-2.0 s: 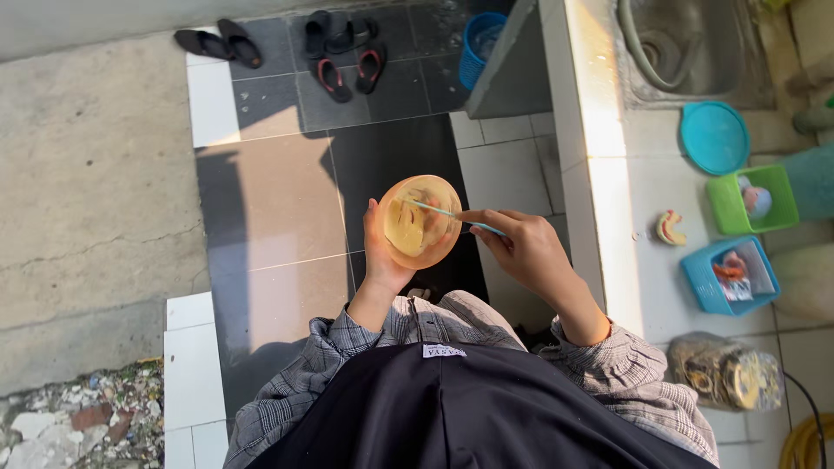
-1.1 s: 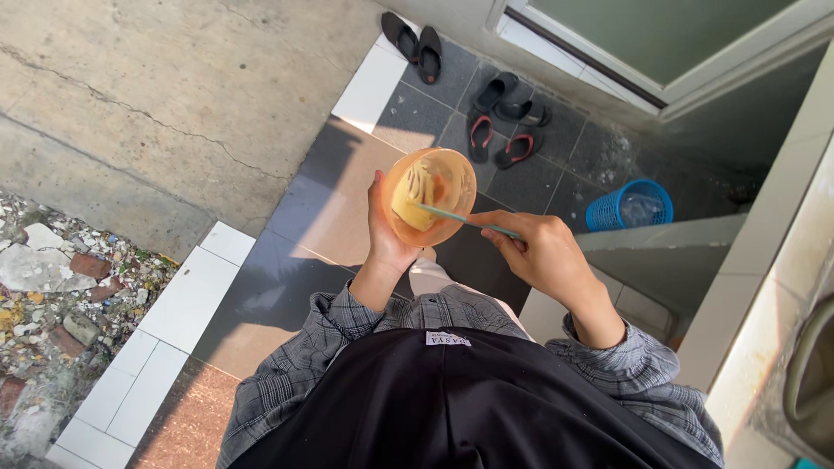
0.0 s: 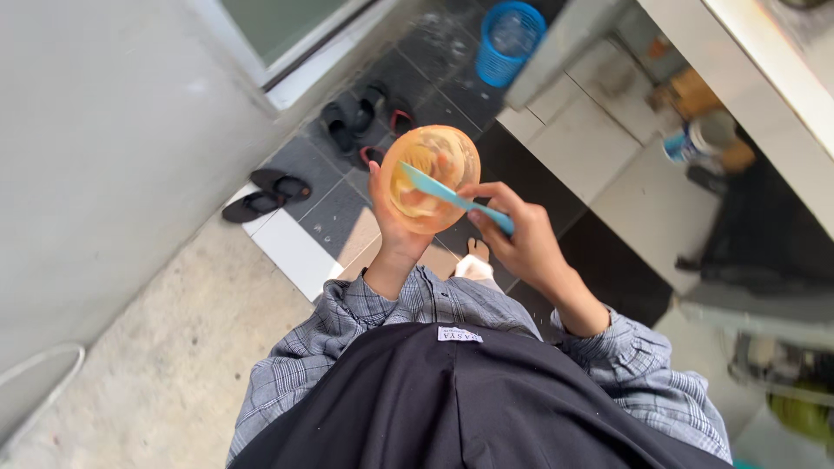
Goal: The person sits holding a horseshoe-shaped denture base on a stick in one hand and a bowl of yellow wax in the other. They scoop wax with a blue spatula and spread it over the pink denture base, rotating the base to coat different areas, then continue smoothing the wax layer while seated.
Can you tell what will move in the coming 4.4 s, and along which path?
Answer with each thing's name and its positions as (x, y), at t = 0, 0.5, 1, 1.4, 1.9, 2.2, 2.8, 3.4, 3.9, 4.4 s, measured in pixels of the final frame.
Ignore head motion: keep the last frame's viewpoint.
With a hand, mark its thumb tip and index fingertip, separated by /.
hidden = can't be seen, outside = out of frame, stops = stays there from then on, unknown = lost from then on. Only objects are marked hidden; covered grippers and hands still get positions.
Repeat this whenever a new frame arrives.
orange mixing bowl: (429, 179) (572, 242) (662, 263) (707, 291) (729, 300) (768, 308) (765, 305) (761, 315) (757, 306) (742, 291)
light blue spatula: (459, 199) (608, 280) (712, 301) (764, 329) (810, 336) outside outside (827, 356) (818, 342) (757, 336)
left hand: (366, 163)/(423, 141) (533, 194)/(588, 211) (636, 208)/(687, 237) (697, 234)/(736, 274) (723, 245)/(756, 283) (766, 248)/(801, 290) (754, 243)/(790, 285) (754, 254)/(781, 296) (756, 251)/(778, 275) (716, 239)/(758, 265)
right hand: (470, 215)/(465, 194) (620, 307)/(622, 283) (708, 332)/(721, 309) (781, 373)/(782, 343) (826, 371)/(831, 345) outside outside (829, 397)/outside (822, 382)/outside (759, 359)/(763, 338)

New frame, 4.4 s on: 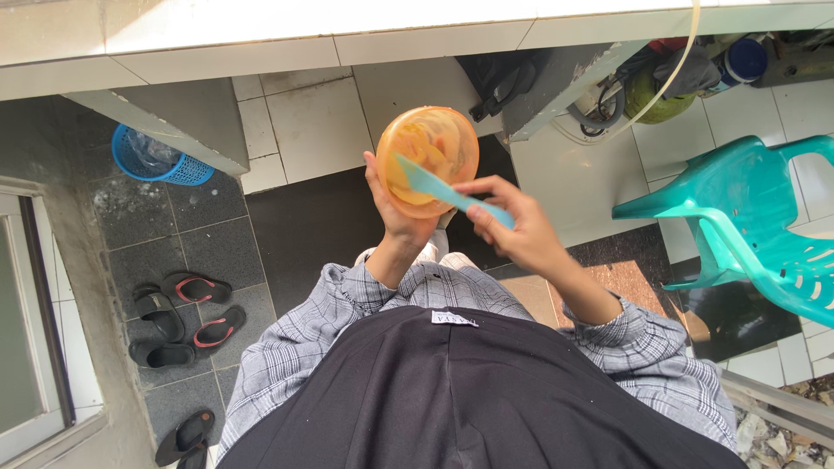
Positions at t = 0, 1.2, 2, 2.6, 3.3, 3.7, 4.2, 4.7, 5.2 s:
orange mixing bowl: (427, 162) (422, 196) (357, 211) (177, 271) (11, 397) (27, 348) (90, 274) (205, 234) (308, 199)
light blue spatula: (453, 197) (438, 208) (349, 217) (230, 265) outside (18, 357) (110, 284) (225, 221) (364, 204)
left hand: (363, 157)/(414, 130) (358, 176)/(419, 165) (285, 208)/(341, 182) (109, 323)/(119, 260) outside outside (12, 328)/(50, 249) (126, 271)/(173, 200) (242, 216)/(268, 173)
right hand: (471, 212)/(459, 192) (484, 224)/(456, 203) (408, 204)/(358, 209) (248, 256)/(232, 252) outside (54, 335)/(6, 345) (137, 271)/(117, 266) (251, 219)/(238, 212) (389, 204)/(391, 203)

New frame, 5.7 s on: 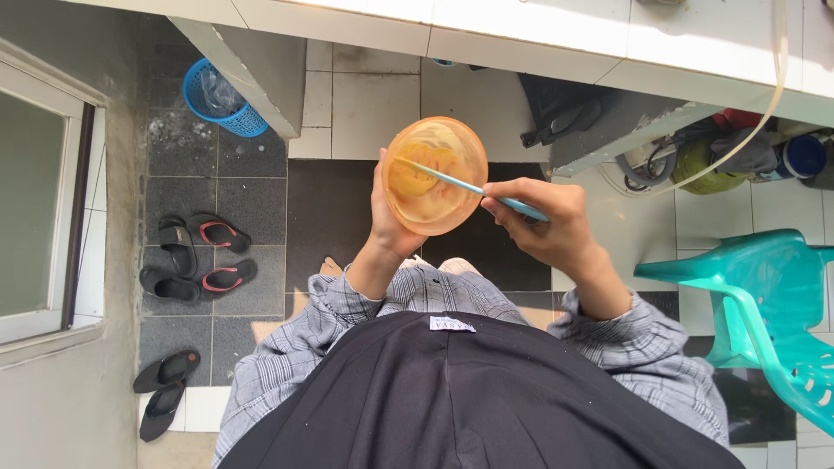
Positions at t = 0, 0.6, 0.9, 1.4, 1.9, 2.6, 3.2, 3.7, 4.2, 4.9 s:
orange mixing bowl: (435, 176) (444, 192) (452, 198) (462, 202) (491, 223) (608, 236) (668, 226) (666, 214) (633, 183) (602, 169)
light blue spatula: (473, 189) (482, 199) (494, 192) (515, 210) (543, 250) (678, 277) (701, 265) (717, 261) (709, 217) (678, 162)
left hand: (381, 152)/(429, 140) (394, 160)/(446, 157) (394, 154)/(457, 159) (407, 158)/(468, 166) (444, 178)/(497, 192) (582, 185)/(617, 212) (633, 175)/(683, 194) (630, 168)/(676, 183) (589, 144)/(641, 150) (547, 136)/(596, 133)
right hand: (490, 207)/(491, 195) (515, 229)/(500, 214) (527, 223)/(506, 207) (546, 236)/(529, 216) (564, 269)/(563, 251) (683, 296)/(694, 291) (717, 286)/(722, 287) (720, 280)/(740, 269) (720, 242)/(726, 221) (698, 185)/(698, 166)

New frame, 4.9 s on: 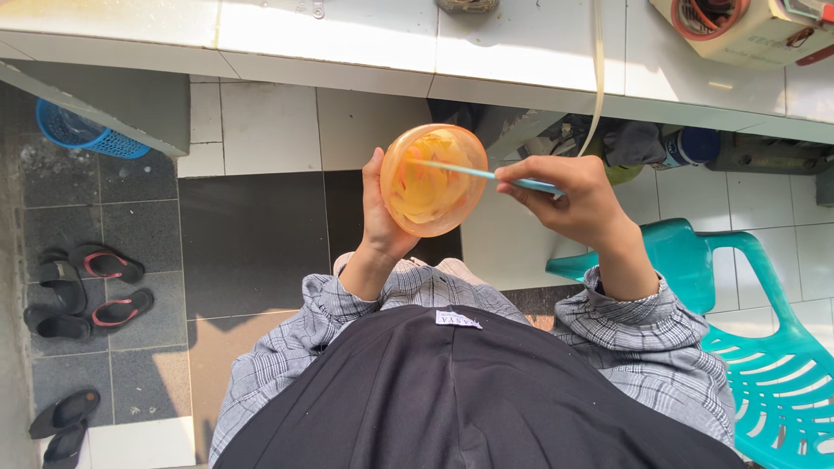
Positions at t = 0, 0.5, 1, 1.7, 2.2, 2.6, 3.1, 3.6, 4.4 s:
orange mixing bowl: (434, 180) (406, 147) (279, 165) (241, 205) (447, 177) (565, 258) (627, 330) (662, 376) (666, 342)
light blue spatula: (483, 175) (458, 154) (329, 158) (287, 186) (478, 207) (571, 296) (619, 368) (649, 413) (652, 367)
horseshoe-shaped denture base with handle: (318, 8) (318, 8) (318, 8) outside (561, 110) (682, 298) (765, 453) (757, 451) (719, 465)
left hand: (371, 150)/(425, 143) (339, 127)/(404, 115) (222, 177)/(266, 136) (188, 231)/(223, 181) (407, 154)/(454, 156) (551, 217)/(583, 244) (630, 285)/(645, 327) (676, 332)/(688, 382) (687, 309)/(686, 341)
right hand: (506, 196)/(499, 178) (466, 162)/(472, 156) (324, 20)/(334, 20) outside (533, 124)/(562, 99) (643, 307)/(684, 300) (722, 438)/(765, 452) (713, 444)/(761, 452) (703, 446)/outside

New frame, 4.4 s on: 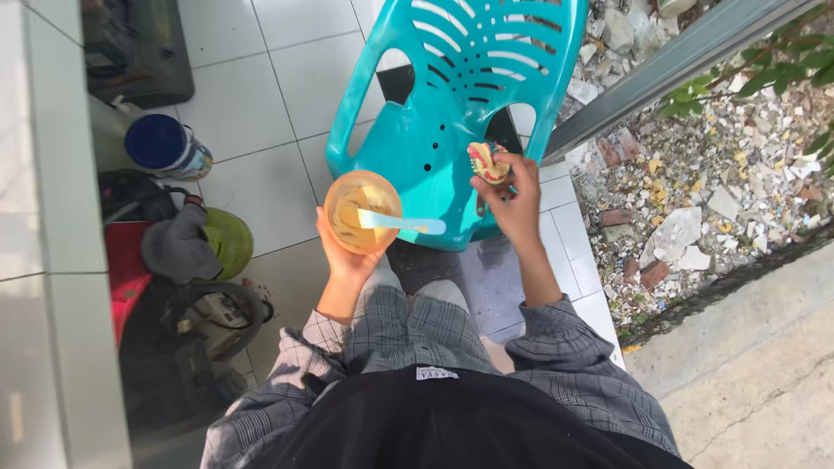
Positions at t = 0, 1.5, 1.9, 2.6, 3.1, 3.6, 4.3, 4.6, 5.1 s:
orange mixing bowl: (362, 212) (387, 185) (402, 195) (400, 195) (398, 197) (404, 202) stops
light blue spatula: (397, 223) (414, 193) (428, 202) (434, 210) (424, 216) (430, 208) (432, 220) (432, 223) (442, 218)
horseshoe-shaped denture base with handle: (487, 164) (422, 187) stops
left hand: (312, 206)/(356, 184) (354, 182)/(386, 170) (367, 188)/(397, 178) (364, 189)/(392, 177) (361, 190)/(390, 177) (367, 193)/(398, 183) (373, 195)/(399, 188) stops
right hand: (471, 177)/(493, 153) (411, 213)/(432, 187) (433, 210)/(433, 203) (449, 209)/(443, 209) (432, 223)/(431, 219) (436, 221)/(438, 216) (445, 223)/(441, 221) (445, 226)/(442, 223) (456, 222)/(452, 219)

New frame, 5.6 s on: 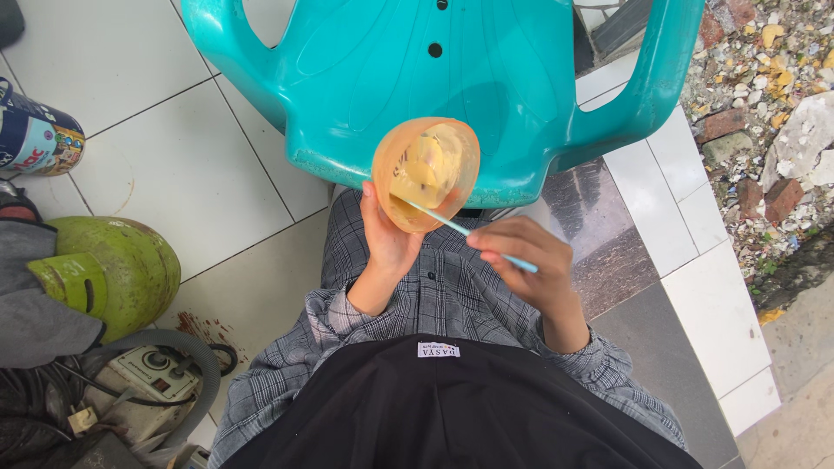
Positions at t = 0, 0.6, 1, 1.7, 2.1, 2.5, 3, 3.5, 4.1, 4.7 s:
orange mixing bowl: (426, 173) (433, 168) (419, 165) (403, 147) (394, 142) (385, 135) (375, 130) stops
light blue spatula: (463, 231) (497, 176) (484, 195) (462, 189) (461, 188) (454, 180) (447, 171) (445, 173) (462, 170) (494, 163)
horseshoe-shaped denture base with handle: (455, 153) (455, 153) (455, 153) (455, 153) (455, 153) (455, 153) (455, 153) (456, 156) (454, 154) (412, 139)
left hand: (360, 182)/(405, 154) (374, 154)/(417, 136) (361, 168)/(384, 120) (341, 153)/(414, 130) (331, 144)/(408, 127) (325, 143)/(407, 131) (365, 164)/(418, 179) (440, 189)/(453, 210) (437, 188)/(455, 203) (405, 196)/(428, 184)
right hand: (479, 248)/(479, 237) (512, 198)/(514, 186) (518, 196)/(505, 196) (505, 188)/(487, 189) (503, 184)/(486, 187) (496, 181)/(481, 183) (489, 173)/(474, 175) (486, 177)/(471, 176) (504, 176)/(490, 174) (558, 171)/(535, 169)

